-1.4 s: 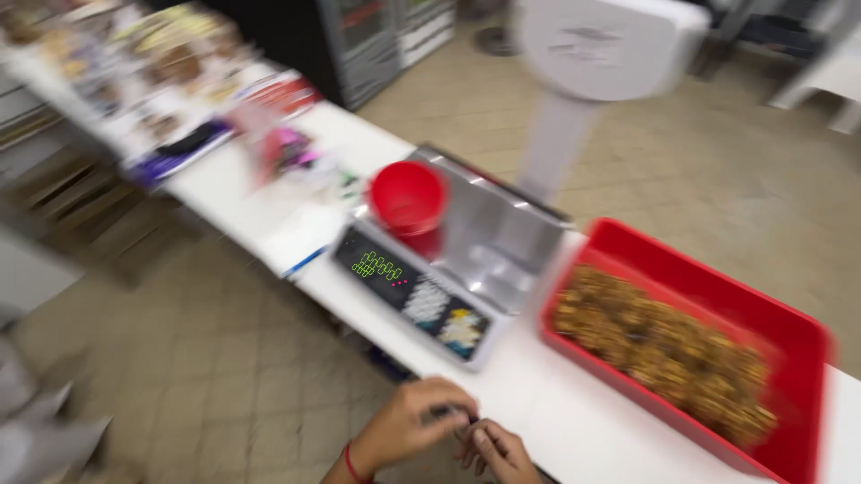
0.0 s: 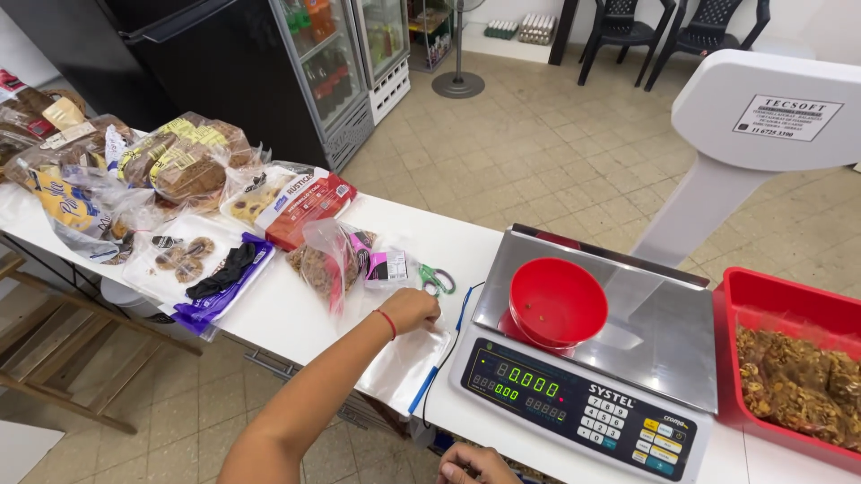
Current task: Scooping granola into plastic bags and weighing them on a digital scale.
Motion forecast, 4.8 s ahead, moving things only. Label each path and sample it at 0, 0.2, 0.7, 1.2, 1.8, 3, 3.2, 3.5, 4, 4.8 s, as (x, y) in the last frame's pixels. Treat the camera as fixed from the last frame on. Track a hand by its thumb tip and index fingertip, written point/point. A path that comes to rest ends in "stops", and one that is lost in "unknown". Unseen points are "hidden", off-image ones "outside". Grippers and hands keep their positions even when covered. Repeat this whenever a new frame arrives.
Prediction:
small clear empty plastic bag: (404, 360) (403, 359) (399, 352) (392, 353) (382, 462) (371, 461) (379, 465) (384, 440) (378, 436) (357, 340)
left hand: (435, 330)/(419, 323) (433, 325)/(420, 323) (417, 316)/(409, 319) (406, 324)/(398, 327) (388, 422)/(379, 458) (374, 429)/(359, 440) (375, 446)/(387, 425) (373, 425)/(364, 434) (370, 428)/(364, 435) (310, 335)/(318, 337)
right hand: (441, 465)/(441, 476) (442, 460)/(441, 468) (432, 479)/outside (446, 467)/(439, 448) (380, 456)/(395, 461) (362, 466)/(373, 456) (369, 468)/(376, 462) (396, 470)/(391, 442) (397, 453)/(378, 456) (353, 319)/(348, 310)

